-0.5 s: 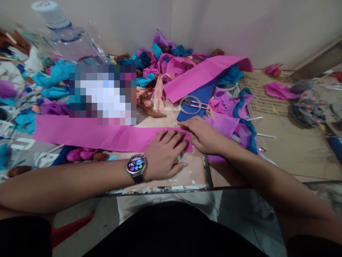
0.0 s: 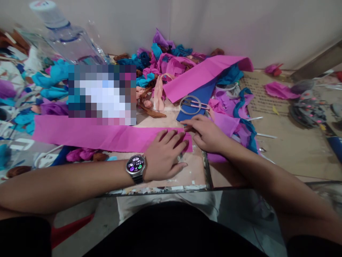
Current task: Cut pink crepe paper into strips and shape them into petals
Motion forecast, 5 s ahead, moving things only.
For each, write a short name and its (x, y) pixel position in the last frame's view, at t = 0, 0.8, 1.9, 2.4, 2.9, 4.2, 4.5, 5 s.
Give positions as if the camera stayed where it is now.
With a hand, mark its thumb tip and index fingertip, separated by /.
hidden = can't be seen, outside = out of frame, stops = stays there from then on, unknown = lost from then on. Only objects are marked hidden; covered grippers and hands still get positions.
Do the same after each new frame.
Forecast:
left hand: (187, 164)/(188, 142) (187, 164)/(188, 142) (187, 165)/(187, 143) (187, 166)/(187, 145) (188, 165)/(188, 146) (186, 163)/(188, 146) (186, 162)/(185, 157) (184, 157)/(188, 151)
right hand: (195, 133)/(180, 122) (196, 132)/(182, 124) (193, 130)/(183, 124) (188, 134)/(182, 131) (187, 136)/(182, 131) (193, 131)/(185, 130) (195, 131)/(185, 129) (193, 137)/(182, 132)

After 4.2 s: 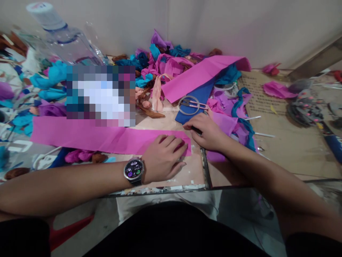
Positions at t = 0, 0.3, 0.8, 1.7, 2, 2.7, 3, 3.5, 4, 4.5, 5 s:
long pink crepe paper strip: (112, 140) (111, 140) (113, 141) (114, 140) (114, 141) (114, 140) (118, 139) stops
left hand: (185, 163)/(187, 146) (185, 162)/(184, 157) (183, 157)/(187, 151) (187, 167)/(188, 153) (186, 166)/(189, 150) (187, 167)/(190, 147) (186, 166)/(189, 145) (187, 165)/(187, 143) stops
right hand: (192, 131)/(183, 130) (194, 131)/(184, 129) (192, 136)/(181, 132) (190, 135)/(186, 138) (191, 135)/(185, 137) (186, 135)/(182, 128) (188, 130)/(185, 125) (186, 130)/(185, 131) stops

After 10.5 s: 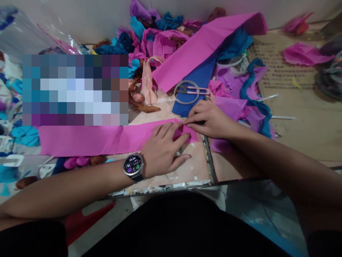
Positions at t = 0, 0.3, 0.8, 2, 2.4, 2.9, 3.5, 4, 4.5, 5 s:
right hand: (187, 125)/(183, 125) (188, 126)/(184, 126) (192, 124)/(184, 127) (193, 128)/(192, 128) (192, 129)/(192, 129) (190, 129)/(190, 129) (190, 131)/(187, 128) stops

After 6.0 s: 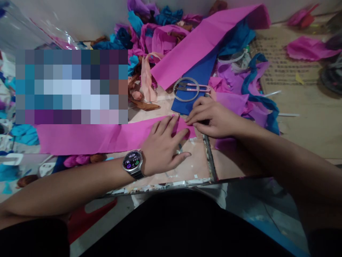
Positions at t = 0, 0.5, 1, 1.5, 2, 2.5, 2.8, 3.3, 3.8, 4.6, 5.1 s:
right hand: (195, 125)/(186, 128) (198, 126)/(197, 132) (198, 127)/(189, 131) (198, 127)/(187, 131) (198, 126)/(189, 131) (198, 126)/(188, 130) (198, 127)/(188, 130) (198, 128)/(184, 130) (195, 131)/(179, 128) (190, 131)/(178, 126) (191, 125)/(180, 121)

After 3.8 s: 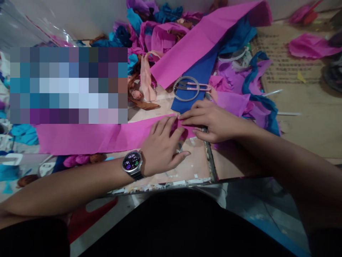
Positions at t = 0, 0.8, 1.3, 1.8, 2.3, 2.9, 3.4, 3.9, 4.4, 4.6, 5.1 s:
long pink crepe paper strip: (116, 138) (116, 138) (116, 138) (116, 138) (116, 138) (116, 138) (116, 138) (116, 138) (110, 136) (103, 132) (110, 133)
left hand: (190, 154)/(183, 128) (189, 154)/(183, 130) (190, 154)/(183, 131) (190, 153)/(184, 124) (191, 153)/(185, 120) (190, 153)/(186, 122) (190, 153)/(185, 123) (189, 153)/(185, 123) (183, 131)/(184, 109) (185, 123)/(184, 122) (190, 110)/(186, 113)
right hand: (195, 131)/(179, 128) (190, 130)/(177, 126) (191, 125)/(180, 120) (197, 124)/(185, 129) (197, 124)/(188, 130) (197, 119)/(187, 123) (195, 121)/(197, 124) (194, 124)/(195, 125) (194, 124)/(193, 126) (195, 123)/(195, 124) (194, 118)/(195, 106)

